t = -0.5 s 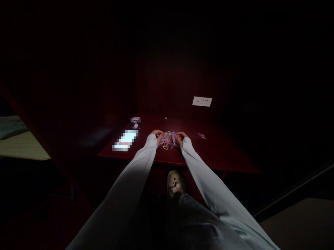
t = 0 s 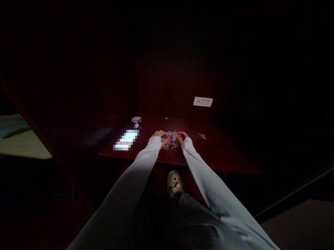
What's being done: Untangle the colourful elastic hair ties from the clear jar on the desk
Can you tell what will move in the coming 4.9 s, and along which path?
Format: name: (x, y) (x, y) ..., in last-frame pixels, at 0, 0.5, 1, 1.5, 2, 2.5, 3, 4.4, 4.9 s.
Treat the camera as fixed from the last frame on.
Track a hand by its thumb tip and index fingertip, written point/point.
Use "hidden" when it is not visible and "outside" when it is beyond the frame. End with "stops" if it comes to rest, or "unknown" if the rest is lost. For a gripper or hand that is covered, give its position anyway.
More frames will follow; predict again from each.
small purple hair tie: hidden hidden hidden hidden hidden hidden (178, 134) (201, 134) (203, 136)
right hand: (174, 134)/(177, 135) (174, 134)/(177, 135) (172, 135)/(175, 135) (172, 136)/(175, 135) (173, 136)/(172, 136) (173, 134)/(173, 138) (176, 132)/(176, 136) (201, 131)/(200, 136) (205, 130)/(205, 137)

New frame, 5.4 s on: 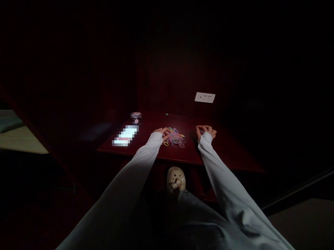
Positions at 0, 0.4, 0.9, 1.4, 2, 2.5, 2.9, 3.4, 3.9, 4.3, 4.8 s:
right hand: (196, 127)/(195, 128) (170, 133)/(171, 133) (171, 135)/(171, 133) (171, 134)/(171, 133) (171, 133)/(172, 136) (174, 132)/(174, 135) (174, 131)/(174, 135) (172, 132)/(173, 135) (174, 130)/(173, 134) stops

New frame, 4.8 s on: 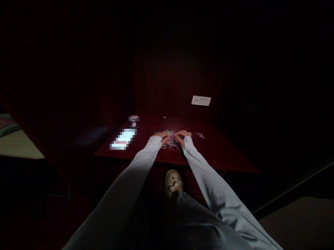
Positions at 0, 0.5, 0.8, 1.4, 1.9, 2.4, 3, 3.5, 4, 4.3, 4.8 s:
small purple hair tie: hidden hidden hidden hidden hidden (172, 137) (180, 133) (201, 134) hidden hidden hidden
right hand: (173, 133)/(173, 135) (174, 132)/(175, 134) (173, 134)/(173, 135) (169, 135)/(171, 138) (173, 131)/(172, 137) (170, 134)/(172, 138) (179, 129)/(180, 134) (202, 132)/(202, 135) (195, 127)/(192, 131) (171, 134)/(171, 137) (174, 133)/(176, 136)

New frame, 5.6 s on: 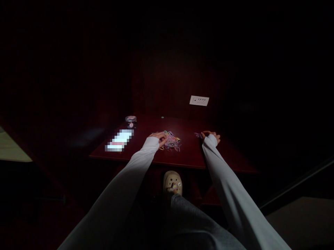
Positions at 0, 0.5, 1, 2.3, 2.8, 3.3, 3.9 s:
left hand: (165, 139)/(165, 141) (153, 133)/(158, 132) unknown
right hand: (202, 133)/(202, 134) (188, 132)/(186, 131) (161, 144)/(160, 139) (168, 141)/(166, 138) stops

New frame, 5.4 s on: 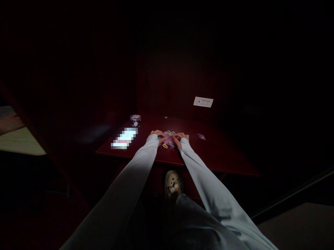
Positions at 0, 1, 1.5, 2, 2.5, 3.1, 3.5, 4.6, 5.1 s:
left hand: (164, 138)/(165, 138) (165, 137)/(165, 138) (168, 137)/(167, 138) (166, 133)/(166, 137) (165, 135)/(165, 137) (165, 134)/(164, 137) (163, 130)/(163, 134) (169, 142)/(168, 141) (169, 141)/(168, 141)
right hand: (172, 136)/(170, 137) (170, 138)/(170, 139) (167, 141)/(168, 139) (171, 138)/(171, 139) (172, 138)/(173, 139) (173, 137)/(174, 136) (169, 143)/(169, 142) (171, 137)/(173, 141) (170, 138)/(172, 141)

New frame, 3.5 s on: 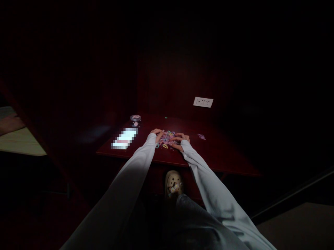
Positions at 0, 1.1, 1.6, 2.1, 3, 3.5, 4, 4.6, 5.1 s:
small purple hair tie: hidden hidden hidden hidden (173, 138) (179, 135) (202, 137) hidden hidden
left hand: (163, 130)/(163, 134) (169, 142)/(168, 141) (169, 141)/(168, 141) (167, 138)/(167, 139) (168, 139)/(168, 139) (166, 137)/(166, 138) (165, 136)/(165, 138) (165, 135)/(165, 138) (165, 134)/(163, 140)
right hand: (169, 143)/(170, 142) (171, 138)/(173, 141) (170, 138)/(172, 141) (173, 136)/(172, 137) (170, 139)/(171, 140) (179, 134)/(179, 136) (203, 134)/(204, 139) (183, 137)/(183, 137) (172, 149)/(169, 147)

